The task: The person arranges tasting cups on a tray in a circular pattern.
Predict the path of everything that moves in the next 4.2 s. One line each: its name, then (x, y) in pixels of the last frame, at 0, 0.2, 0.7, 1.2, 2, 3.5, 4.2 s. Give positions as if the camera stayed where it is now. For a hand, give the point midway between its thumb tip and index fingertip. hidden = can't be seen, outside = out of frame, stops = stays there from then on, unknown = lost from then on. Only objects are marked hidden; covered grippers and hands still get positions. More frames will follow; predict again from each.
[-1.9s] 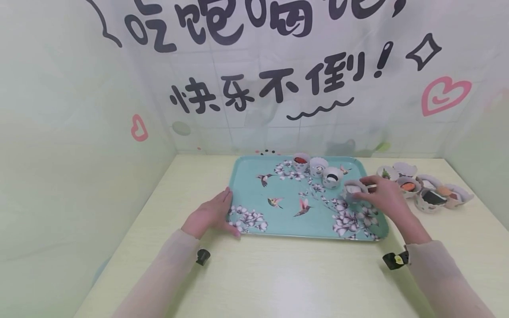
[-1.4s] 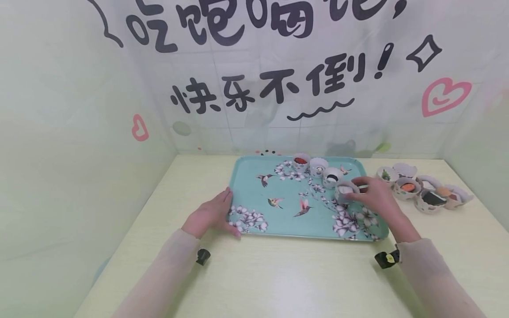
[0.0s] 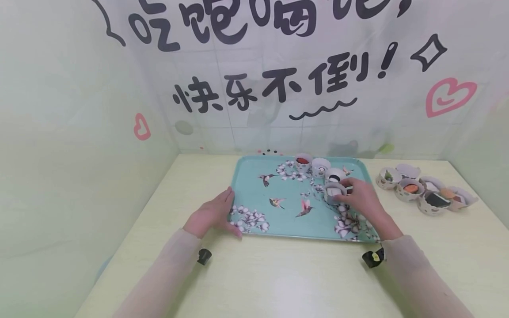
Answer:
right hand: (329, 190) (328, 190) (336, 188) (355, 188) (378, 188) (424, 194) (438, 197)

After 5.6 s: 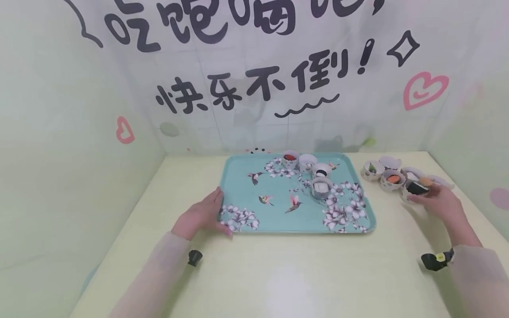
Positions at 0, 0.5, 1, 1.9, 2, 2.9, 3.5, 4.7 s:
paper cup with seaweed hand roll: (415, 192) (413, 191) (417, 190) (401, 185) (398, 185) (364, 182) (332, 192) (315, 201)
right hand: (409, 192) (410, 188) (417, 187) (401, 183) (397, 183) (358, 180) (327, 189) (311, 195)

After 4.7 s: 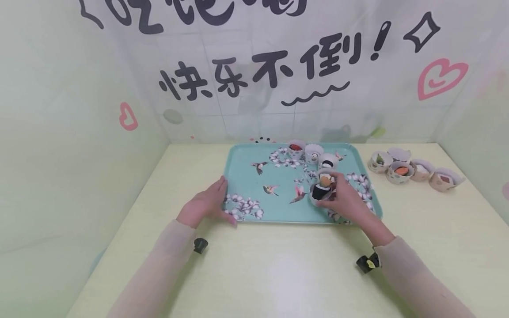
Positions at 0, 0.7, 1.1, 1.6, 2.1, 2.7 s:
right hand: (316, 187) (334, 181) (347, 176) (369, 169) (388, 166) (423, 160)

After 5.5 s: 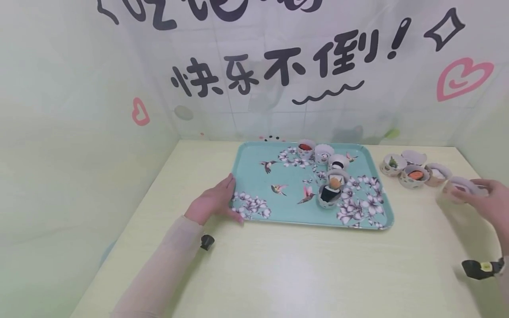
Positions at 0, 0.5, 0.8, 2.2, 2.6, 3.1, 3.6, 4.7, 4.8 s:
paper cup with red-centered square sushi: (461, 190) (447, 187) (435, 183) (379, 176) (359, 174) (336, 174) (314, 178) (307, 196) (308, 196)
right hand: (461, 185) (442, 182) (429, 178) (370, 172) (350, 170) (327, 171) (304, 175) (304, 191) (308, 188)

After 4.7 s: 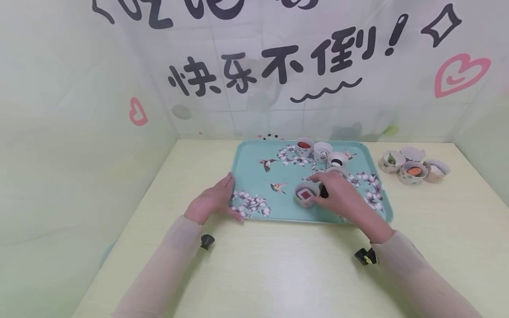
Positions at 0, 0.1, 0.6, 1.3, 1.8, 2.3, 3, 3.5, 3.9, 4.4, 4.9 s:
right hand: (303, 189) (308, 186) (336, 179) (368, 174) (382, 175) (393, 176) (405, 176) (412, 177) (413, 175) stops

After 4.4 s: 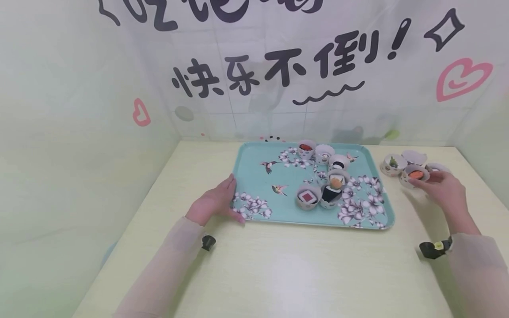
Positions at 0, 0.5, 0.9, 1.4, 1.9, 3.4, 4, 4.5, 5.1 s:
paper cup with orange-topped sushi: (414, 177) (415, 177) (415, 176) (416, 178) (419, 178) (398, 172) (376, 168) (357, 167) (339, 161)
right hand: (414, 175) (414, 175) (407, 177) (414, 176) (418, 176) (392, 171) (370, 166) (351, 165) (332, 158)

